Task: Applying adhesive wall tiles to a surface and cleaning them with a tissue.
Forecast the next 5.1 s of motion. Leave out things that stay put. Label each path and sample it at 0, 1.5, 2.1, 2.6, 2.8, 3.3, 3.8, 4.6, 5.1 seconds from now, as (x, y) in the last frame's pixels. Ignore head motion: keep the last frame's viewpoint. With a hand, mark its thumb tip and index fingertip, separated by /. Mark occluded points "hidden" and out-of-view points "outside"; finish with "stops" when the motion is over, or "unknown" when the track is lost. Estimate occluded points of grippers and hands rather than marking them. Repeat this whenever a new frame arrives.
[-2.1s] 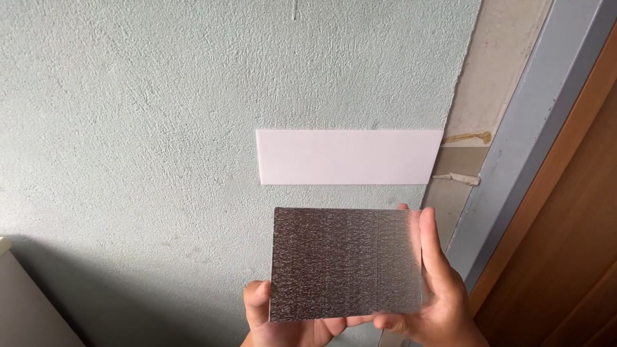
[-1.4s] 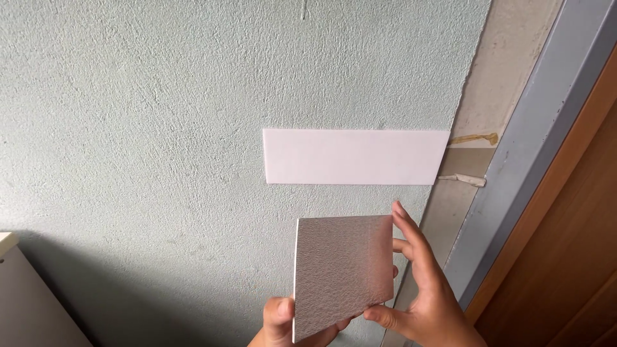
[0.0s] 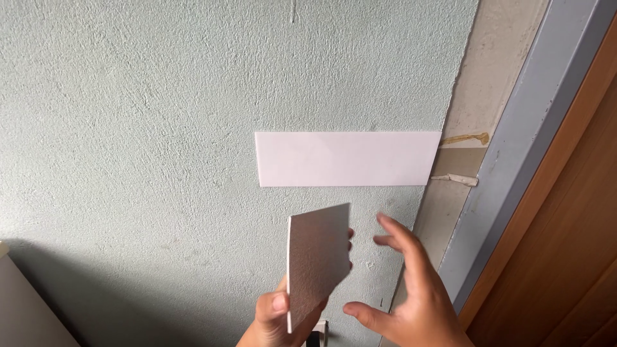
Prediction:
small white adhesive tile with silver backing: (319, 260) (396, 106) (395, 94) (387, 90) (383, 89) (381, 87) (386, 86) (387, 90) (388, 96)
left hand: (293, 305)/(322, 224) (347, 140)/(359, 117) (358, 125)/(359, 113) (352, 132)/(352, 108) (345, 129)/(349, 106) (344, 130)/(347, 107) (347, 135)/(347, 107) (353, 140)/(351, 106) (348, 133)/(355, 104)
right hand: (342, 309)/(384, 221) (446, 145)/(443, 125) (446, 132)/(443, 107) (413, 130)/(455, 96) (397, 128)/(453, 96) (408, 124)/(457, 89) (408, 126)/(458, 86) (426, 131)/(455, 90) (447, 142)/(443, 102)

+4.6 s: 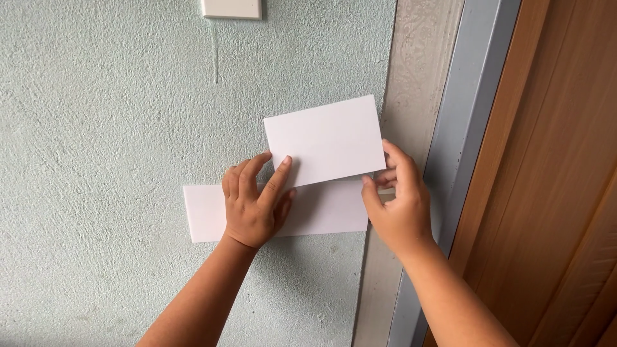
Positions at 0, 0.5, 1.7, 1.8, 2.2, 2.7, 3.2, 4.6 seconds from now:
left hand: (297, 188)/(293, 157) (292, 182)/(296, 155) stops
right hand: (366, 178)/(385, 142) (389, 187)/(379, 151) (393, 193)/(376, 153) (393, 193)/(376, 153) stops

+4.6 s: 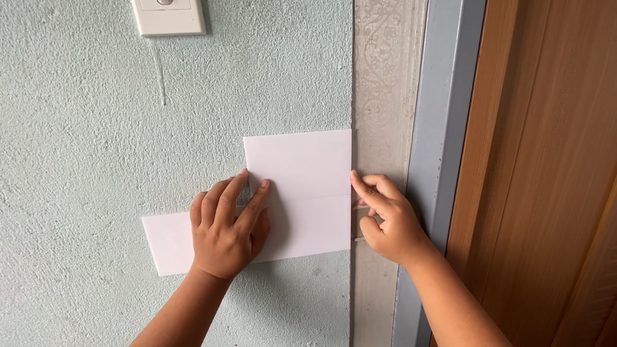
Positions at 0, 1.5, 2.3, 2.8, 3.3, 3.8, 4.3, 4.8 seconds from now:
right hand: (374, 215)/(350, 171) (377, 195)/(351, 151) (370, 213)/(344, 189) (363, 215)/(343, 201) (328, 186)/(346, 136) (322, 183)/(351, 129) (298, 203)/(341, 136) (263, 219)/(297, 145)

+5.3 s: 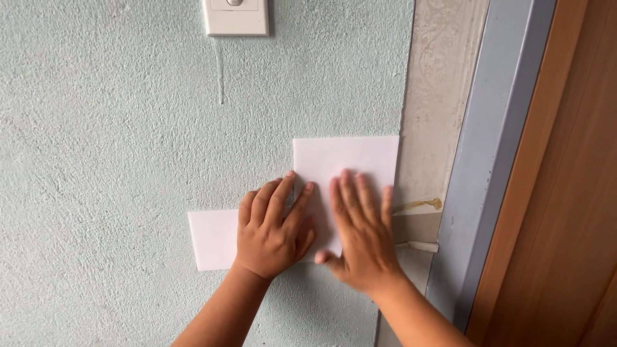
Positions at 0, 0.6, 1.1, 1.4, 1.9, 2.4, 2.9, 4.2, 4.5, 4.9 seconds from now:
left hand: (314, 213)/(308, 180) (312, 212)/(307, 180) (313, 211)/(308, 181) (311, 210)/(310, 181) (311, 213)/(309, 179) (311, 213)/(309, 180) (334, 214)/(324, 182) (367, 230)/(322, 165) (352, 218)/(312, 158) (349, 220)/(323, 163)
right hand: (318, 251)/(335, 176) (309, 239)/(335, 172) (313, 233)/(337, 174) (312, 230)/(338, 169) (330, 161)/(392, 113) (352, 181)/(385, 135) (340, 223)/(360, 174) (309, 136)/(362, 82) (313, 134)/(371, 81) (343, 137)/(365, 84)

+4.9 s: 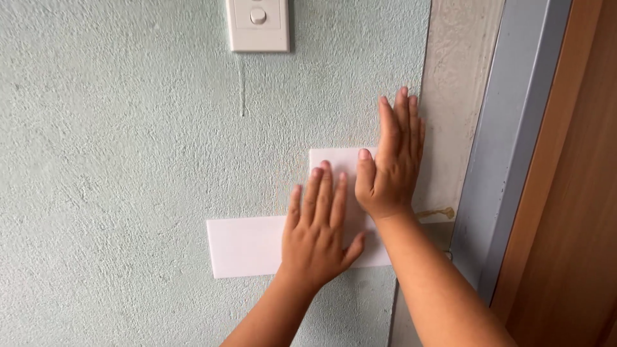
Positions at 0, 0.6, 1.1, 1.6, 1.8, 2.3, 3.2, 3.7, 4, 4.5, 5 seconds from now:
left hand: (365, 227)/(340, 171) (387, 161)/(381, 116) (367, 143)/(362, 155) (400, 115)/(391, 81) (385, 112)/(376, 74) (420, 197)/(374, 133) (372, 221)/(320, 159) (357, 259)/(325, 201) (342, 256)/(318, 211) (336, 255)/(319, 215) (336, 256)/(319, 215)
right hand: (359, 146)/(381, 96) (383, 155)/(396, 113) (400, 128)/(413, 98) (440, 139)/(450, 109) (426, 137)/(453, 109) (427, 131)/(470, 103) (354, 197)/(402, 154) (342, 217)/(387, 167) (332, 217)/(364, 172) (337, 231)/(335, 215) (354, 162)/(371, 144)

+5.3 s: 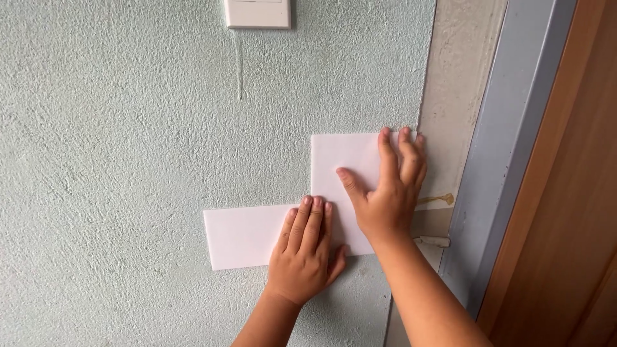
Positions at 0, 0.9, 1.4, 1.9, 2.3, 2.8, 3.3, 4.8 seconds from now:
left hand: (344, 244)/(328, 204) (341, 245)/(326, 204) (343, 246)/(328, 206) (343, 243)/(327, 204) (344, 246)/(328, 206) (346, 247)/(329, 206) (346, 247)/(329, 207) (381, 191)/(333, 133)
right hand: (337, 167)/(384, 131) (382, 183)/(386, 146) (340, 213)/(354, 174) (343, 207)/(346, 216) (335, 203)/(352, 217) (333, 209)/(353, 222) (336, 219)/(361, 234) (364, 249)/(368, 263)

